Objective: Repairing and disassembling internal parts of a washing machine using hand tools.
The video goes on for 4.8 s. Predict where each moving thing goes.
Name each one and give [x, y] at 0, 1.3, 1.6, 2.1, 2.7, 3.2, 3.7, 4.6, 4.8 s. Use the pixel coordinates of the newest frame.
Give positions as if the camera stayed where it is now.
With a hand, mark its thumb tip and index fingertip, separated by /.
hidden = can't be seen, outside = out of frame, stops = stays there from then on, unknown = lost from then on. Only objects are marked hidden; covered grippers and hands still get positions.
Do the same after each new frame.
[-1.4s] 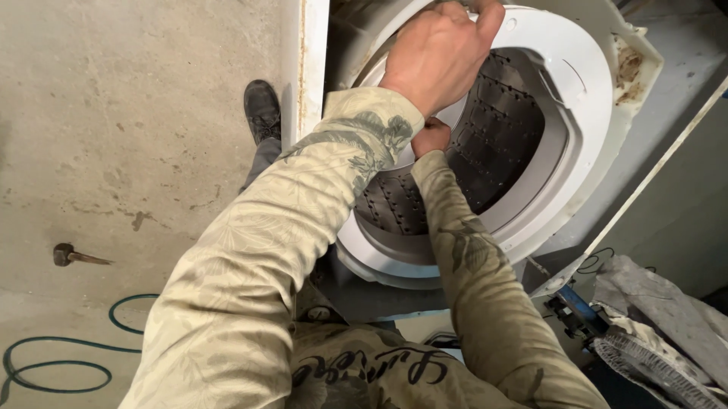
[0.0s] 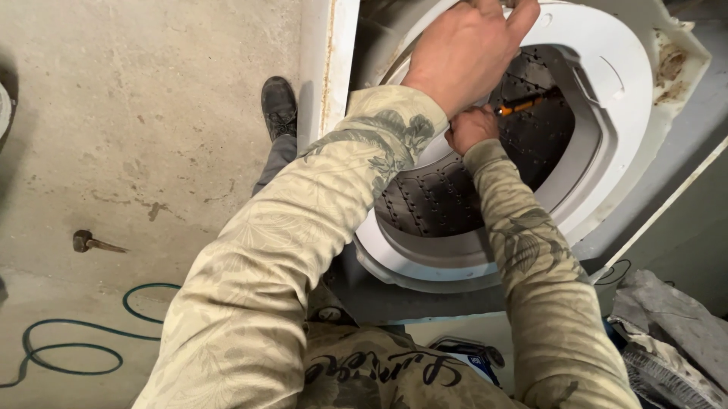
ratchet wrench with orange and black handle: [503, 110] hidden [501, 81] [453, 126] [446, 127] [459, 118] [494, 95] [464, 118] [458, 120]
left hand: [492, 34]/outside [505, 32]/outside [483, 43]/outside [472, 43]/outside [479, 34]/outside [481, 37]/outside [486, 34]/outside stops
right hand: [446, 133]/[453, 127] [442, 146]/[443, 140] [444, 126]/[455, 130] [443, 138]/[460, 122] [450, 115]/[443, 98] [471, 102]/[460, 97] [448, 120]/[467, 102] [476, 116]/[464, 118] [478, 105]/[454, 117]

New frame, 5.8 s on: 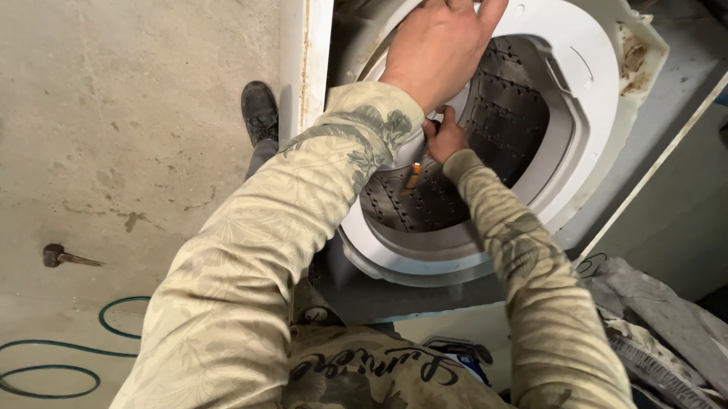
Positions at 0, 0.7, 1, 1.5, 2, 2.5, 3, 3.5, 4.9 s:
ratchet wrench with orange and black handle: [419, 165] [469, 97] [471, 89] [426, 131] [451, 100] [481, 63] [480, 118] [469, 142] [462, 141]
right hand: [418, 123]/[437, 106] [429, 122]/[469, 105] [442, 125]/[440, 102] [430, 112]/[428, 112] [432, 104]/[441, 103] [431, 111]/[423, 96] [425, 130]/[425, 115] [408, 113]/[417, 99] [401, 132]/[409, 113]

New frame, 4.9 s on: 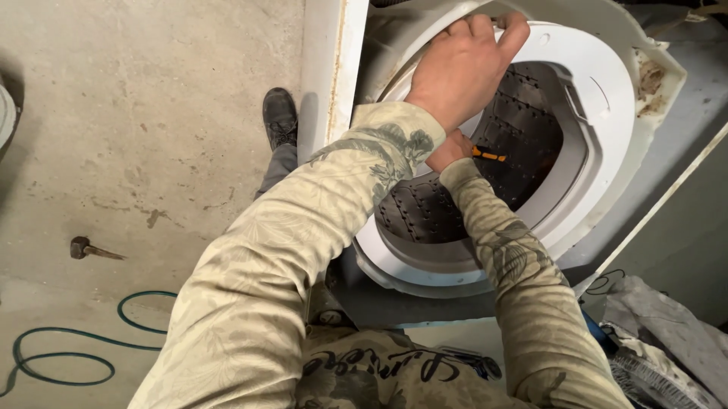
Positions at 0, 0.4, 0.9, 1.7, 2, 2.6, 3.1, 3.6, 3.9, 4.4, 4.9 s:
ratchet wrench with orange and black handle: [478, 152] [480, 140] [484, 128] [491, 109] [437, 179] [488, 108] [419, 184] [459, 154] [483, 136] [480, 128] [477, 121]
right hand: [417, 142]/[426, 123] [418, 143]/[425, 117] [447, 130]/[449, 100] [416, 131]/[414, 107] [425, 122]/[422, 118] [421, 125]/[425, 103] [411, 131]/[414, 108] [418, 129]/[411, 114] [415, 136]/[418, 121] [430, 113]/[417, 107] [413, 132]/[408, 111]

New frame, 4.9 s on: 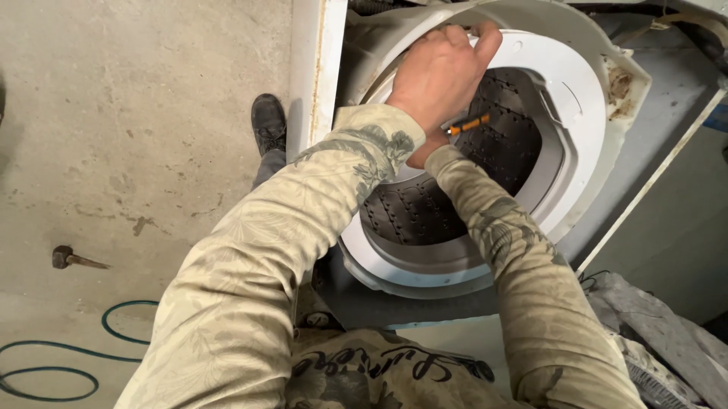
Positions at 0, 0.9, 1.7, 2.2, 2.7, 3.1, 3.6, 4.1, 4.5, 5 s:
ratchet wrench with orange and black handle: [457, 128] [461, 120] [459, 130] [457, 137] [466, 124] [472, 113] [407, 191] [460, 134] [463, 130] [452, 170]
left hand: [460, 59]/[475, 25] [462, 61]/[475, 26] [459, 67]/[474, 31] [453, 66]/[468, 27] [454, 66]/[466, 30] [458, 69]/[473, 32] [464, 71]/[477, 35] [464, 69]/[477, 34] [464, 71]/[475, 37] [460, 75]/[464, 41]
right hand: [396, 139]/[390, 120] [395, 136]/[395, 113] [393, 140]/[395, 127] [398, 142]/[388, 125] [401, 125]/[396, 123] [389, 120]/[389, 104] [406, 161]/[401, 163] [394, 134]/[396, 125] [394, 145]/[393, 126] [397, 145]/[408, 126]

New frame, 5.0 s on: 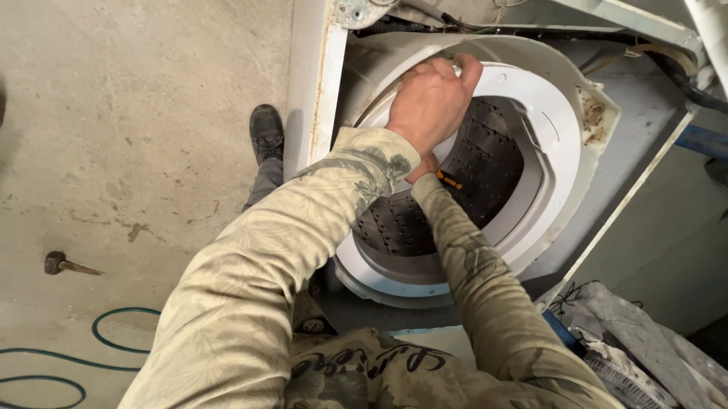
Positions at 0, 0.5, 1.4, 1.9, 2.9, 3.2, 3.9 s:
ratchet wrench with orange and black handle: [444, 178] [440, 187] [462, 152] [437, 166] [439, 188] [445, 192] [474, 182]
perforated washer drum with white rim: [456, 177] [457, 178] [520, 200] [520, 200] [520, 200] [520, 200] [495, 193]
left hand: [449, 88]/[451, 56] [463, 97]/[455, 59] [431, 187]/[427, 176] [393, 150]/[404, 159] [419, 160]/[402, 154] [425, 180]/[394, 169] [393, 300]/[393, 276]
right hand: [390, 153]/[401, 134] [386, 149]/[399, 131] [429, 169]/[430, 153] [410, 181]/[424, 168] [420, 183]/[425, 186] [416, 183]/[420, 176] [439, 174]/[448, 173]

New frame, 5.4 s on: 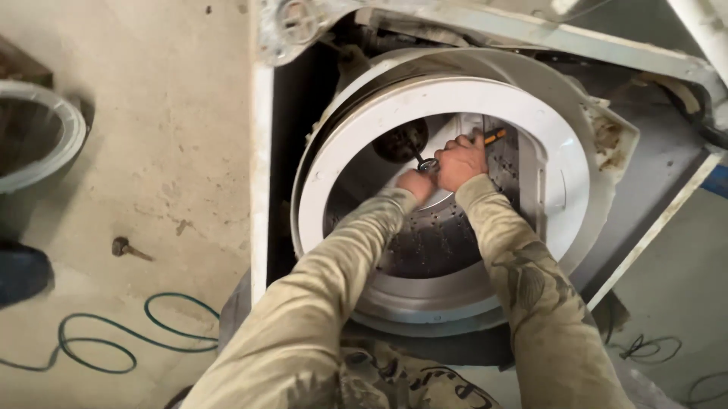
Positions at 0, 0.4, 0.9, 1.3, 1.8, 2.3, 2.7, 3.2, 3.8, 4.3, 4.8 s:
ratchet wrench with orange and black handle: [460, 152] [458, 168] [454, 170] [454, 173] [454, 175] [454, 178] [456, 191] [449, 181] [449, 178] [449, 177] [443, 164]
left hand: [433, 184]/[428, 183] [429, 167]/[435, 176] [427, 164]/[431, 161] [429, 162]/[433, 159] [433, 160]/[437, 162] [436, 167]/[435, 163] [433, 179]/[440, 185] [421, 173]/[424, 173] stops
right hand: [430, 176]/[433, 160] [447, 179]/[458, 154] [454, 173]/[466, 166] [455, 173]/[464, 170] [450, 177]/[462, 174] [447, 182]/[451, 176] [452, 195]/[461, 188] [437, 188]/[447, 179] [443, 180]/[447, 172] [444, 178]/[447, 171] [449, 149]/[446, 135]

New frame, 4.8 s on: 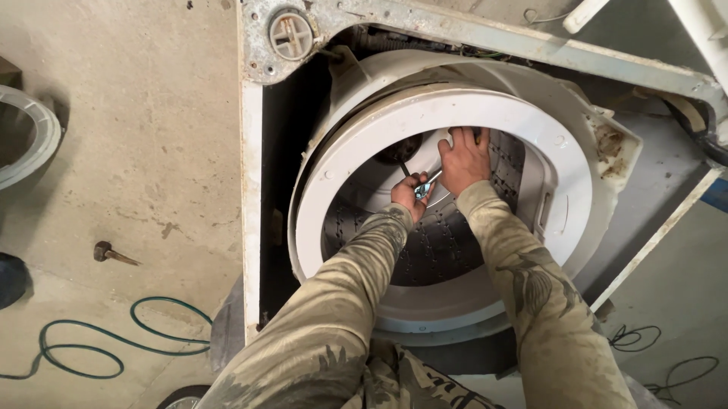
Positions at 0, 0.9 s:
right hand: [447, 159]/[444, 145] [443, 165]/[450, 160]

